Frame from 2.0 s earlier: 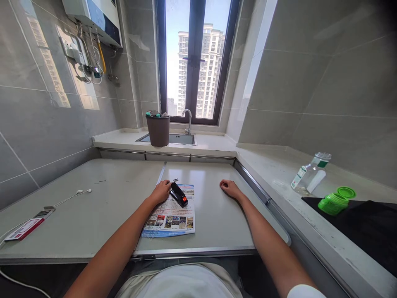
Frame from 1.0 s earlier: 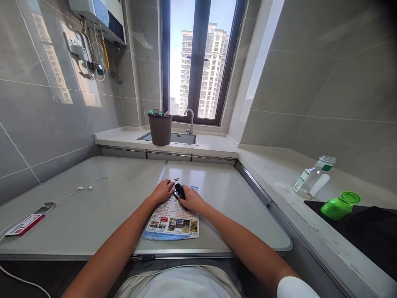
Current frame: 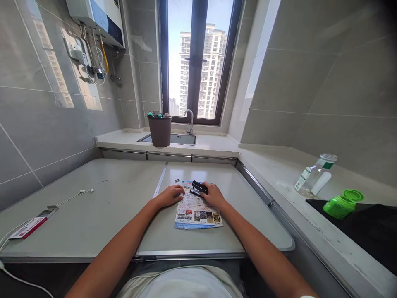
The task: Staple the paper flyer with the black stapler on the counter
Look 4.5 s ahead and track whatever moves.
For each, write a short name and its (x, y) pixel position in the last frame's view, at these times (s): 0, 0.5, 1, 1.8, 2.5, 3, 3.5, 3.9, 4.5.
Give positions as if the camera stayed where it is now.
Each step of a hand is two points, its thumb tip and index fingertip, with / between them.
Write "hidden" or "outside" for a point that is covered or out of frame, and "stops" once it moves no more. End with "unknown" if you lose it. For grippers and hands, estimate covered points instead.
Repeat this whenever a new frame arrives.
left hand: (183, 197)/(185, 196) (184, 199)/(186, 195) (185, 199)/(186, 195) (179, 178)/(182, 181) (175, 186)/(178, 179) (186, 187)/(185, 185) (189, 197)/(188, 197) (175, 180)/(175, 182) (182, 190)/(181, 184)
right hand: (201, 194)/(199, 188) (198, 193)/(197, 188) (206, 193)/(209, 197) (200, 191)/(193, 188) (200, 190)/(200, 185) (195, 195)/(196, 188) (192, 198)/(187, 200) (218, 179)/(217, 180) (217, 185)/(216, 183)

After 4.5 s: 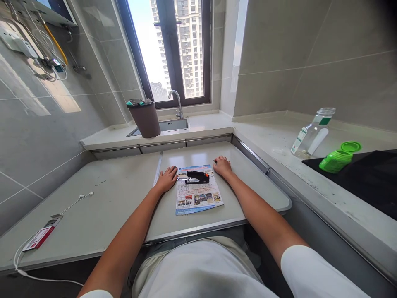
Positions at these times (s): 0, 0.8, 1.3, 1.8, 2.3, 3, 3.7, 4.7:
left hand: (180, 176)/(178, 171) (177, 178)/(180, 174) (178, 173)/(179, 175) (180, 174)/(180, 177) (182, 178)/(183, 177) stops
right hand: (214, 164)/(213, 162) (198, 171)/(195, 169) (195, 181)/(189, 172) (195, 181)/(189, 172) (196, 181)/(189, 172) (196, 181)/(189, 172) (195, 181)/(189, 172) (200, 177)/(197, 168)

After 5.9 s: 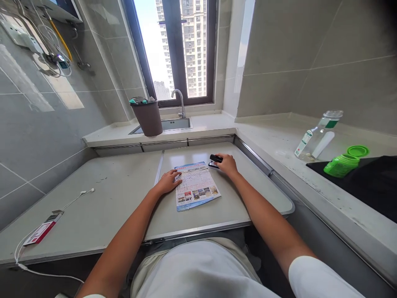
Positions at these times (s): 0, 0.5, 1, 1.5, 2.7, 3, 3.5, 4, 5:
black stapler: (216, 161) (215, 168) (212, 170) (206, 173) (200, 170) (199, 174) (219, 171) stops
printed paper flyer: (195, 185) (193, 184) (193, 186) (193, 186) (199, 192) (201, 193) (225, 188) stops
left hand: (181, 180)/(182, 174) (180, 179)/(180, 174) (180, 180)/(180, 174) (182, 181)/(181, 175) (183, 183)/(186, 177) (182, 179)/(185, 175) (182, 180)/(184, 177) (173, 176)/(174, 173) (173, 177)/(175, 173)
right hand: (215, 163)/(214, 156) (214, 172)/(208, 163) (208, 172)/(204, 167) (205, 175)/(202, 174) (200, 172)/(202, 170) (200, 180)/(198, 176) (221, 178)/(216, 171) (230, 159)/(230, 163) (229, 163)/(229, 164)

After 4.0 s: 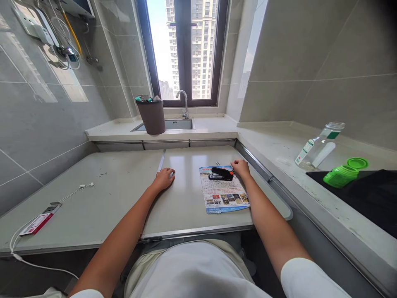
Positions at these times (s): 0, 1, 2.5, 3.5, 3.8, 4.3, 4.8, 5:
black stapler: (221, 174) (221, 174) (202, 183) (173, 182) stops
printed paper flyer: (224, 190) (224, 190) (210, 200) (178, 200) stops
left hand: (173, 176)/(174, 172) (173, 176)/(175, 172) (173, 175)/(174, 172) (163, 176)/(163, 169) (164, 176)/(163, 169) (166, 172)/(163, 170) stops
right hand: (230, 163)/(231, 166) (230, 166)/(229, 167) (201, 173)/(195, 169) (171, 174)/(165, 171) (193, 168)/(190, 166) (224, 165)/(221, 165) stops

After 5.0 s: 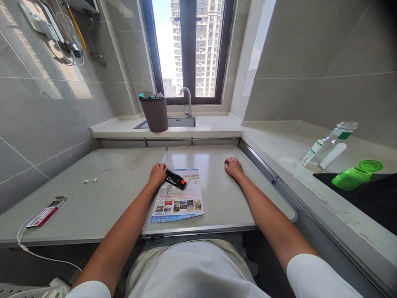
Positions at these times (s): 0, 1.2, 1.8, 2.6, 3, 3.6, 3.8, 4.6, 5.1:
black stapler: (176, 180) (176, 180) (180, 178) (195, 178) (197, 178) stops
printed paper flyer: (178, 196) (178, 196) (187, 198) (202, 195) stops
left hand: (166, 168)/(166, 168) (165, 170)/(166, 168) (165, 168)/(166, 168) (188, 184)/(188, 179) (188, 184)/(186, 181) (189, 184)/(186, 181) (189, 184)/(186, 181) (187, 176)/(185, 180) (184, 175)/(189, 173)
right hand: (227, 164)/(224, 164) (207, 168)/(209, 170) (182, 184)/(182, 180) (196, 181)/(195, 176) (205, 173)/(207, 177) (209, 170)/(208, 175) (209, 170)/(208, 175) (209, 166)/(208, 170) (207, 177)/(204, 173)

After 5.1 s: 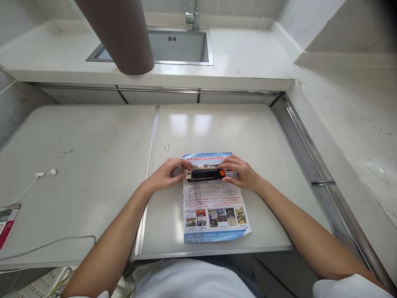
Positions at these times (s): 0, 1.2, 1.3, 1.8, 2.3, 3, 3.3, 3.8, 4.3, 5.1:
black stapler: (207, 175) (205, 171) (204, 171) (205, 161) (205, 160) (210, 178) (208, 180) (213, 180) stops
small strip of staples: hidden hidden hidden hidden hidden hidden hidden (232, 155) (249, 142) (253, 144)
left hand: (187, 175)/(193, 169) (178, 162)/(184, 164) (178, 161)/(184, 163) (176, 149)/(185, 151) (182, 157)/(186, 153) (193, 170)/(193, 167) (201, 185)/(200, 181) (187, 169)/(188, 167) (176, 157)/(181, 153) (182, 161)/(190, 155)
right hand: (222, 180)/(216, 170) (214, 181)/(212, 172) (210, 181)/(207, 172) (221, 172)/(210, 167) (221, 168)/(210, 164) (214, 187)/(215, 180) (210, 191)/(205, 183) (231, 163)/(224, 162) (248, 140)/(245, 144) (214, 186)/(209, 176)

